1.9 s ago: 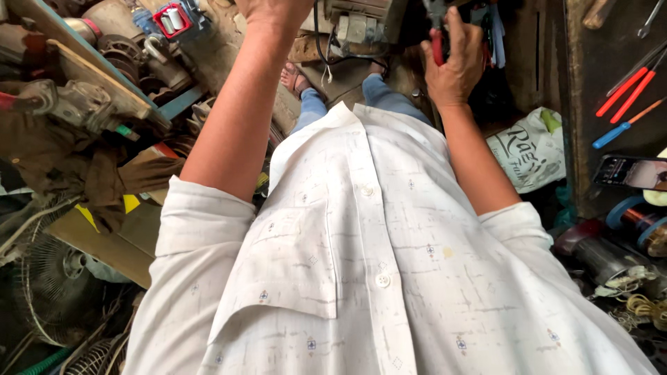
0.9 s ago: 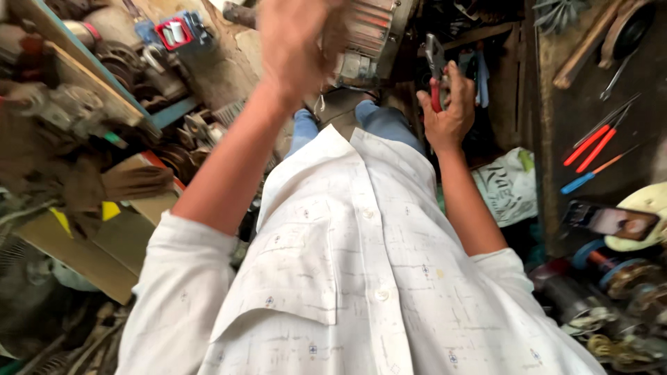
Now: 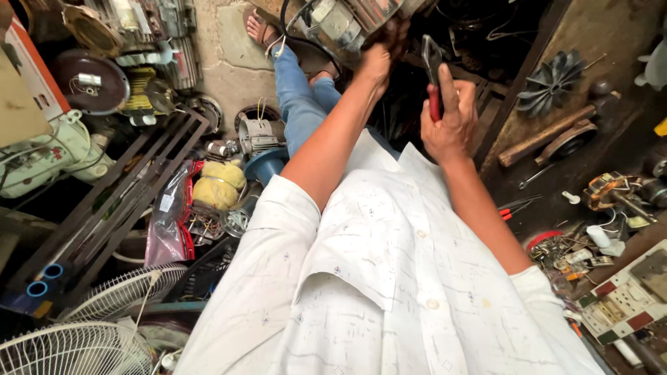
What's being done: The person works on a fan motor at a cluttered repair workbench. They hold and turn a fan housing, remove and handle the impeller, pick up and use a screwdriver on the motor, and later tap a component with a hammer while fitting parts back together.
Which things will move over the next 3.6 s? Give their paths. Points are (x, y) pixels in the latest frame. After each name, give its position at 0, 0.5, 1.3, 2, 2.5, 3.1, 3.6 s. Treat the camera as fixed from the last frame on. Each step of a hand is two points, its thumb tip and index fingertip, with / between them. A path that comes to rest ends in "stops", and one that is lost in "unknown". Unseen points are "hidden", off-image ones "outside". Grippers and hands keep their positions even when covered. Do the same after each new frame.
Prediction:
pliers with red and cream handles: (435, 83) (444, 65) (446, 56) (448, 79) (439, 91) (358, 160) (317, 106)
left hand: outside (399, 3)/outside (388, 14)/(405, 9) (393, 22)/(408, 26) (388, 23)/(392, 13) outside (360, 28)/outside
right hand: (430, 102)/(445, 65) (437, 87)/(454, 45) (434, 94)/(455, 37) (438, 112)/(462, 76) (414, 118)/(427, 109) (331, 152)/(340, 154) (287, 107)/(299, 105)

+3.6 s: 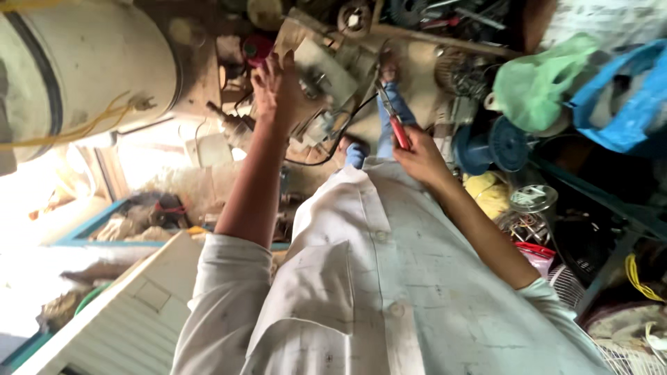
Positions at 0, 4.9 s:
pliers with red and cream handles: (395, 121) (381, 110)
left hand: (329, 97)/(288, 45) (319, 70)/(301, 71)
right hand: (391, 148)/(392, 137) (392, 145)/(384, 123)

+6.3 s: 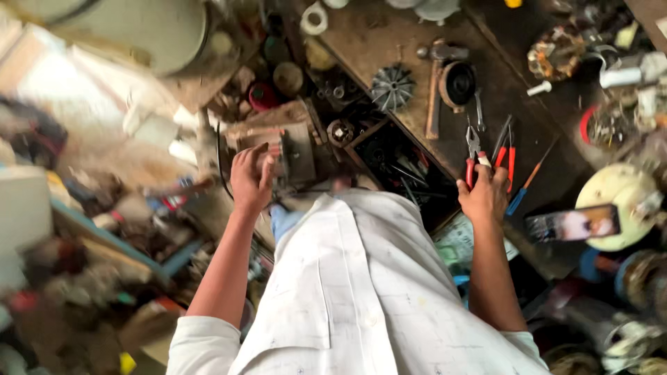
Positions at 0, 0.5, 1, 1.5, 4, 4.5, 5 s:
pliers with red and cream handles: (474, 158) (469, 171) stops
white plastic impeller: (438, 7) (438, 7) outside (382, 158) (255, 197) (264, 190) (285, 182)
left hand: (270, 158)/(264, 146) (288, 207)/(291, 203) (286, 230)/(281, 220) (346, 192)/(351, 157) (261, 219)/(247, 205) (271, 212)/(258, 195) (289, 213)/(279, 193)
right hand: (458, 183)/(477, 166) (436, 26)/outside (460, 16)/outside (421, 131)/(358, 149) unknown

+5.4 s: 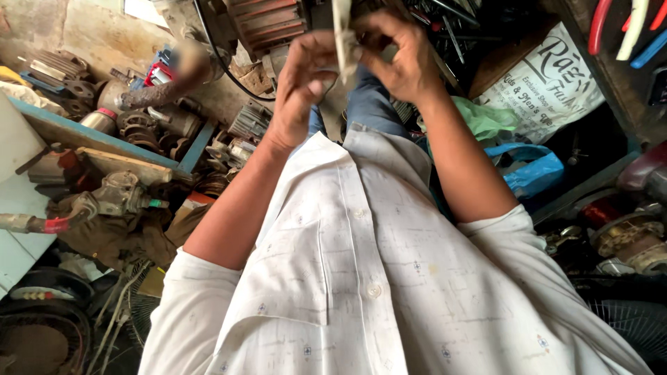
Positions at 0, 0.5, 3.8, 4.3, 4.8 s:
white plastic impeller: (344, 36) (353, 24) hidden hidden hidden
left hand: (328, 85)/(331, 32) (336, 0)/outside unknown
right hand: (355, 49)/(358, 28) (373, 18)/outside unknown

